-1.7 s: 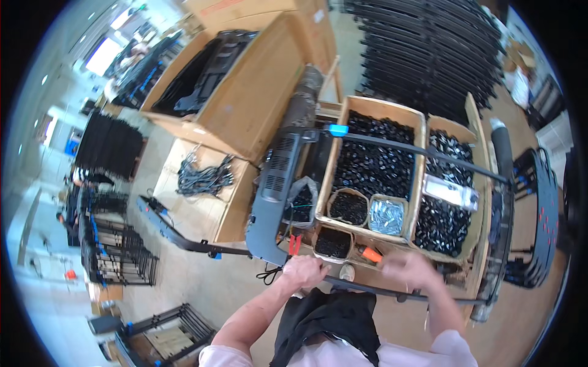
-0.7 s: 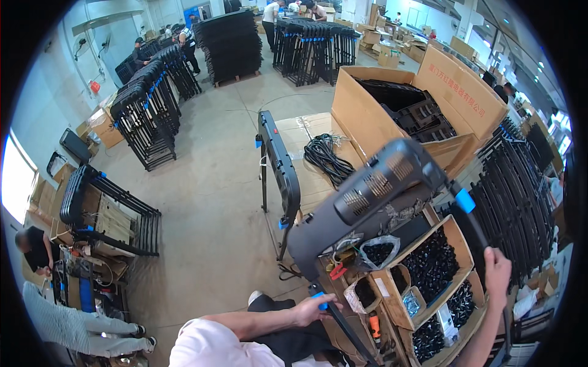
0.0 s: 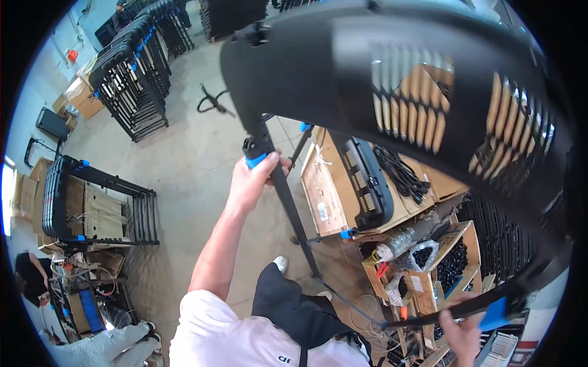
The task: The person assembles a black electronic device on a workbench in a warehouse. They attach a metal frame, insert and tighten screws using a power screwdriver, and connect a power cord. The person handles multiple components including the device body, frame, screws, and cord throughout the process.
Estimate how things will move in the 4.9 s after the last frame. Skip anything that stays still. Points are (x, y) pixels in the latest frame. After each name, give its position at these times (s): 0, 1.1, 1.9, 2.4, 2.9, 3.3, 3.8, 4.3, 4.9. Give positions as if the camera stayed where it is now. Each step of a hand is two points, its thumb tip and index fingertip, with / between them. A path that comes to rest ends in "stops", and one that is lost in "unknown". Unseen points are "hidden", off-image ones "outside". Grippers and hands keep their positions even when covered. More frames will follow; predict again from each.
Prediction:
black metal frame with vented plastic console: (395, 110) (322, 172) stops
left hand: (275, 155)/(278, 153) (294, 135)/(287, 119) (279, 254)/(275, 252) (352, 271)/(348, 267) (363, 308)/(358, 304) (334, 317)/(327, 314) (337, 316)/(330, 313) (413, 350)/(411, 345) outside
right hand: (447, 315)/(459, 298) (318, 251)/(325, 250) (332, 320)/(331, 321) (410, 364)/(408, 363) outside outside outside outside outside

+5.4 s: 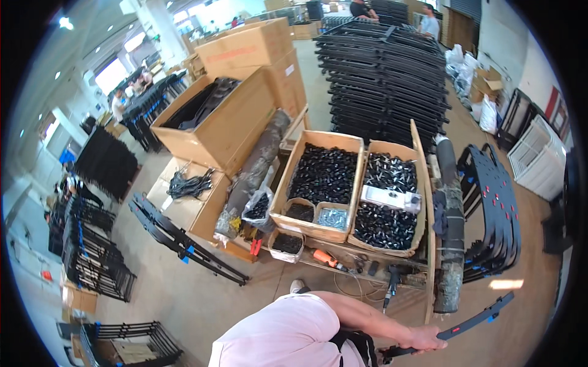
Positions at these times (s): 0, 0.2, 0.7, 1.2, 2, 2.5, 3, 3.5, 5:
bare black metal frame with blue clips: (459, 328) (469, 276) (374, 130) (337, 158) (355, 164) (374, 164) stops
black pneumatic drill with air hose: (393, 277) (393, 277) (393, 277) (393, 277) (393, 270) (405, 309) (475, 296) (473, 295) (481, 221)
left hand: (445, 346)/(434, 347) (411, 302)/(399, 302) (255, 204)/(256, 210) (232, 209)/(231, 208) (248, 196)/(248, 190) (388, 237)/(391, 238) (485, 288)/(480, 297) (480, 289)/(475, 295) (489, 216)/(488, 222)
right hand: (402, 347)/(392, 341) (418, 347)/(410, 339) (455, 309)/(449, 308) (400, 283)/(397, 283) (385, 276)/(395, 277) (397, 316)/(403, 317) (461, 302)/(462, 310) (461, 302)/(465, 304) (470, 230)/(471, 244)

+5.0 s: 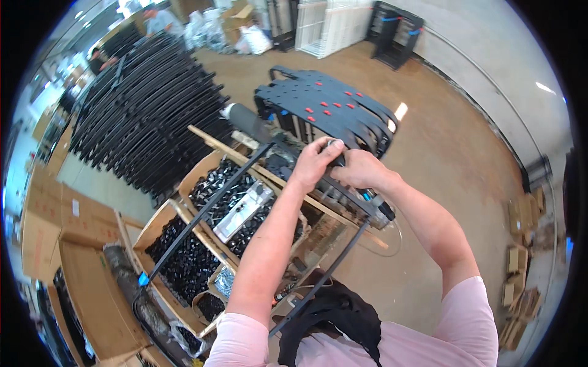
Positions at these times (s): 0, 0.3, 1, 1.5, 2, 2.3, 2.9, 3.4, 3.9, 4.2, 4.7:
black pneumatic drill with air hose: (338, 160) (277, 120) (269, 118) (267, 121) (267, 124) (269, 119) (186, 194) (179, 201) (180, 204) (180, 204) (185, 207)
left hand: (341, 142)/(344, 146) (275, 103)/(281, 108) (265, 105)/(269, 108) (264, 108)/(269, 113) (262, 109)/(268, 112) (264, 104)/(269, 107) (174, 179)/(180, 181) (166, 190)/(174, 190) (167, 194)/(176, 193) (167, 194)/(176, 192) (173, 197)/(182, 198)
right hand: (336, 174)/(348, 178) (282, 129)/(289, 131) (277, 124)/(285, 128) (275, 130)/(283, 135) (275, 133)/(279, 135) (274, 131)/(277, 132) (190, 204)/(202, 200) (182, 213)/(195, 210) (187, 217)/(196, 217) (188, 217)/(194, 216) (192, 225)/(203, 216)

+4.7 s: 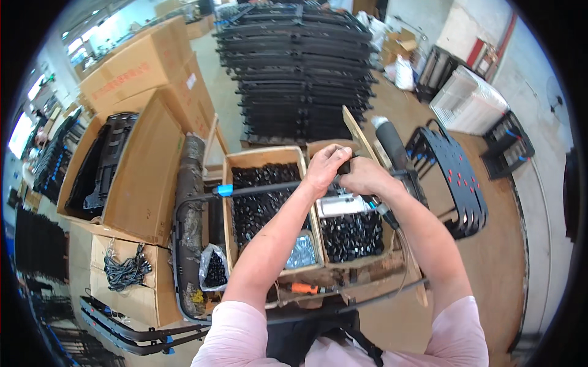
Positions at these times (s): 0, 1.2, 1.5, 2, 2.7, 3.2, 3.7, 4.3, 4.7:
black pneumatic drill with air hose: (344, 167) (357, 318) (356, 319) (357, 314) (305, 301) (233, 250) (233, 246) (232, 242) (233, 239)
left hand: (346, 152)/(347, 158) (361, 311)/(362, 307) (361, 313)/(360, 309) (364, 309)/(365, 305) (291, 288)/(293, 288) (227, 231)/(225, 240) (226, 227)/(224, 235) (226, 224)/(221, 235) (229, 221)/(219, 231)
right hand: (344, 185)/(350, 184) (359, 330)/(365, 323) (357, 331)/(362, 321) (355, 326)/(361, 318) (308, 316)/(314, 282) (240, 263)/(236, 240) (233, 259)/(235, 235) (233, 257)/(235, 228) (232, 255)/(236, 224)

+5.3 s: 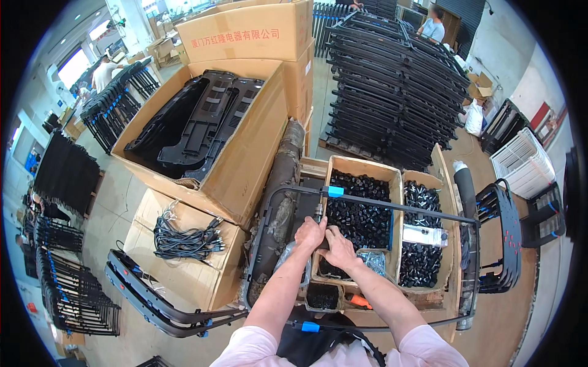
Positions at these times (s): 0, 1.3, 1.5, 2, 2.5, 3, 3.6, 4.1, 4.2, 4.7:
black pneumatic drill with air hose: (322, 236) (333, 241) (332, 240) (332, 237) (333, 235) (333, 233) (334, 235) (334, 241) (333, 247) (313, 349)
left hand: (326, 219)/(310, 224) (336, 229)/(319, 232) (336, 229)/(319, 231) (336, 227)/(319, 229) (337, 223)/(320, 226) (338, 220)/(321, 222) (339, 223)/(322, 226) (338, 228)/(321, 231) (338, 233)/(320, 236) (317, 345)/(310, 343)
right hand: (320, 252)/(325, 233) (335, 259)/(341, 238) (334, 259)/(342, 238) (333, 257)/(342, 234) (335, 253)/(344, 227) (336, 251)/(341, 230) (336, 254)/(340, 237) (334, 260)/(338, 242) (334, 265)/(339, 247) (317, 366)/(321, 350)

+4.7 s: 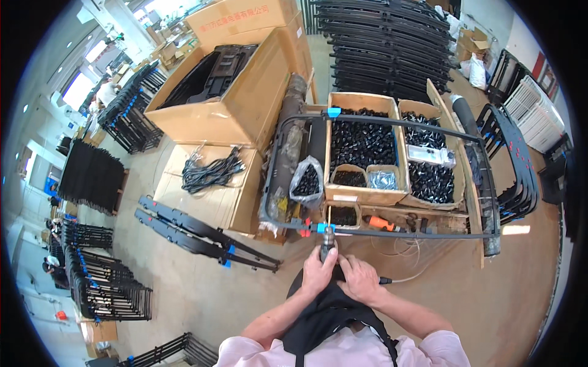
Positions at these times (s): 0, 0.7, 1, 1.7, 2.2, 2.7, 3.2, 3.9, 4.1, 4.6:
black pneumatic drill with air hose: (332, 257) (316, 274) (318, 272) (317, 268) (317, 272) (321, 278) (327, 275) (327, 268) stops
left hand: (334, 249)/(329, 253) (316, 259)/(313, 269) (317, 256)/(314, 264) (318, 252)/(314, 258) (317, 256)/(313, 264) (323, 265)/(320, 273) (329, 260)/(325, 267) (329, 254)/(320, 258) (328, 252)/(319, 256) (331, 256)/(325, 260)
right hand: (338, 282)/(340, 256) (318, 292)/(327, 273) (317, 290)/(327, 266) (319, 286)/(324, 270) (317, 290)/(322, 274) (324, 297)/(330, 277) (328, 293)/(338, 270) (330, 286)/(338, 260) (330, 286)/(336, 262) (331, 289)/(336, 273)

